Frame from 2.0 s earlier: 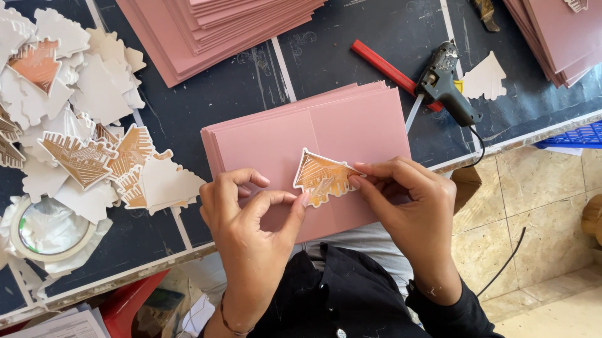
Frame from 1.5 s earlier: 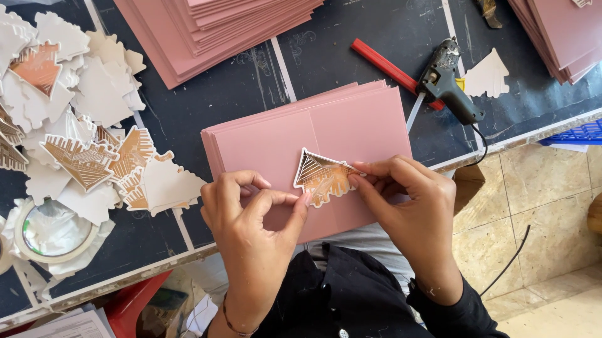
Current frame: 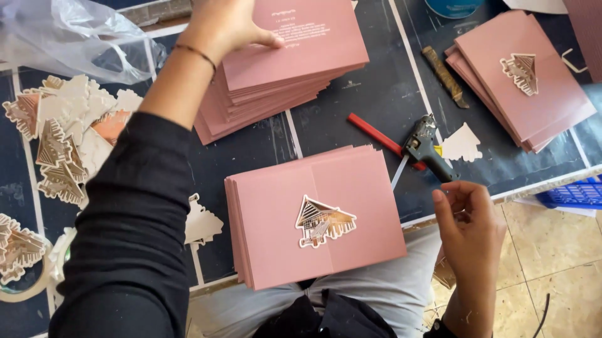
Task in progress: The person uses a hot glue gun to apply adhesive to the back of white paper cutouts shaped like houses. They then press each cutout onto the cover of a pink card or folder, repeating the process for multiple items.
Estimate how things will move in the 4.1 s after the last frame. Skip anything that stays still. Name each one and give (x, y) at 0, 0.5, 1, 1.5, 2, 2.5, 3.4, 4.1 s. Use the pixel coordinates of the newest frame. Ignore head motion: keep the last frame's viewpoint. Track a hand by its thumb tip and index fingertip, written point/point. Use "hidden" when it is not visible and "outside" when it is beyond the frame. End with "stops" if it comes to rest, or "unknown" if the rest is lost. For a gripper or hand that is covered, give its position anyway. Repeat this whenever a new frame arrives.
black hot glue gun: (426, 148) (426, 148) (426, 148) (424, 144) (510, 201) (482, 222) (381, 300) (368, 290)
gold and white house cutout: (124, 197) (124, 197) (124, 197) (124, 197) (123, 195) (161, 195) (305, 247) (298, 243)
pink card: hidden (284, 44) (298, 116) (320, 222) stops
right hand: (439, 194)/(445, 191) (433, 194)/(440, 190) (437, 169)/(448, 153) (429, 162)/(439, 145) (522, 186)/(512, 173) unknown

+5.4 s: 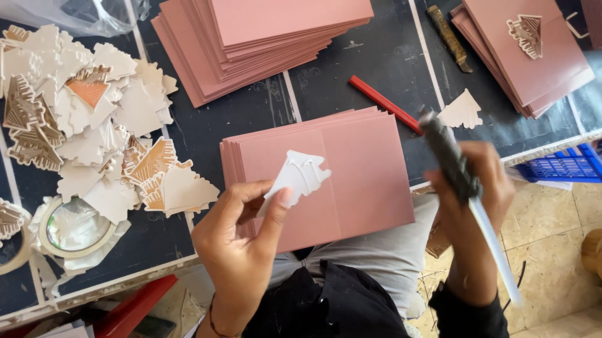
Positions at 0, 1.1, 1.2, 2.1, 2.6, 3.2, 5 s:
black hot glue gun: (450, 158) (428, 115) stops
gold and white house cutout: (297, 178) (351, 168) (366, 161) (343, 173) (341, 174) (340, 174) (331, 197)
pink card: (326, 181) (326, 181) (326, 181) (326, 181) (326, 181) (326, 181) (304, 192)
thick stack of pink cards: (318, 181) (318, 181) (318, 181) (318, 181) (318, 181) (318, 181) (304, 187)
left hand: (284, 195)/(274, 193) (323, 197)/(303, 185) (312, 194)/(295, 184) (322, 201)/(314, 209) (320, 202)/(313, 210) (319, 204)/(311, 214) unknown
right hand: (425, 169)/(449, 159) (376, 173)/(384, 171) (394, 170)/(403, 162) (364, 184)/(371, 183) (363, 183)/(370, 186) (362, 182)/(369, 187) (367, 210)/(378, 198)

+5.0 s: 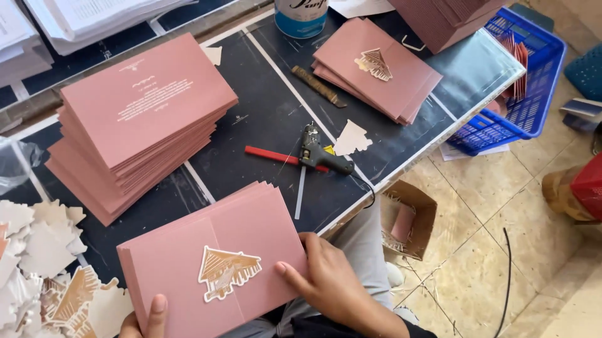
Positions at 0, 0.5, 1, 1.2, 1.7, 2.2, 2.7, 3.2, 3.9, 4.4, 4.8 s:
gold and white house cutout: (227, 271) (240, 269) hidden hidden hidden (224, 285) (271, 202) (526, 103) (536, 25) (530, 24) (530, 24)
pink card: (221, 268) (223, 269) hidden hidden hidden (214, 281) (269, 196) (507, 106) (532, 29) (527, 27) (527, 27)
thick stack of pink cards: (214, 265) (218, 266) (228, 274) (199, 275) (212, 272) (214, 271) (271, 195) (497, 110) (522, 38) stops
right hand: (280, 264)/(295, 245) (290, 247)/(306, 242) (301, 280)/(302, 212) (282, 307)/(273, 200) (287, 298)/(281, 208) (269, 202)/(264, 203) (386, 227)/(312, 185) (535, 130)/(500, 114) (551, 44)/(522, 60) (561, 37)/(535, 85) (409, 97)/(422, 103)

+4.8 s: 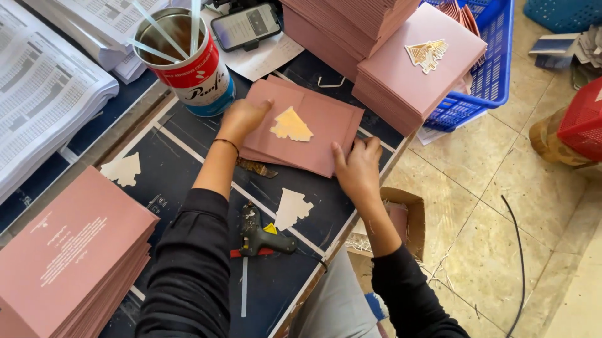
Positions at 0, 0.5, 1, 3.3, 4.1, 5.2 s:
black hot glue gun: (262, 236) (262, 236) (262, 236) (254, 239) (297, 226) outside
thin stack of decorated pink cards: (297, 127) (326, 121) (333, 134) hidden hidden hidden
pink card: (71, 249) (71, 249) (71, 249) (13, 335) outside outside
left hand: (273, 104)/(245, 109) (279, 126)/(262, 100) (286, 145)/(268, 117) outside outside outside
right hand: (335, 147)/(353, 144) (369, 151)/(398, 125) (379, 154)/(389, 131) (257, 270)/(251, 239) (294, 255)/(294, 244) outside

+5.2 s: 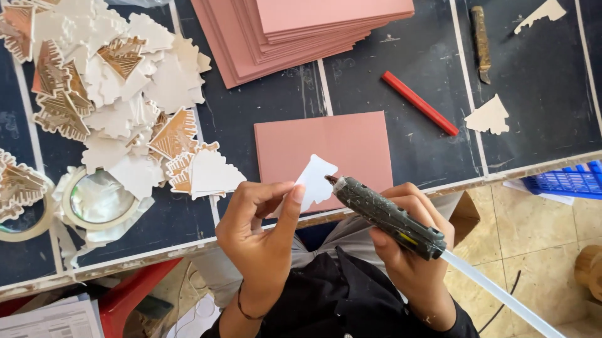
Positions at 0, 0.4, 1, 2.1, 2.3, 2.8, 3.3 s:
black hot glue gun: (388, 218) (388, 209) (380, 219) (443, 145) (460, 111) (465, 110) (465, 110)
gold and white house cutout: (313, 183) (321, 185) (317, 167) (316, 158) (305, 156) (336, 160) (356, 145)
left hand: (298, 190)/(292, 189) (309, 190)/(302, 190) (298, 178)/(289, 173) (299, 165)/(293, 164) (292, 164)/(283, 160) (321, 170)/(281, 144) (319, 186)/(322, 173)
right hand: (374, 230)/(377, 214) (371, 218)/(380, 211) (364, 224)/(377, 218) (418, 169)/(454, 151) (458, 137)/(474, 113) (322, 196)/(335, 174) (381, 159)/(383, 152)

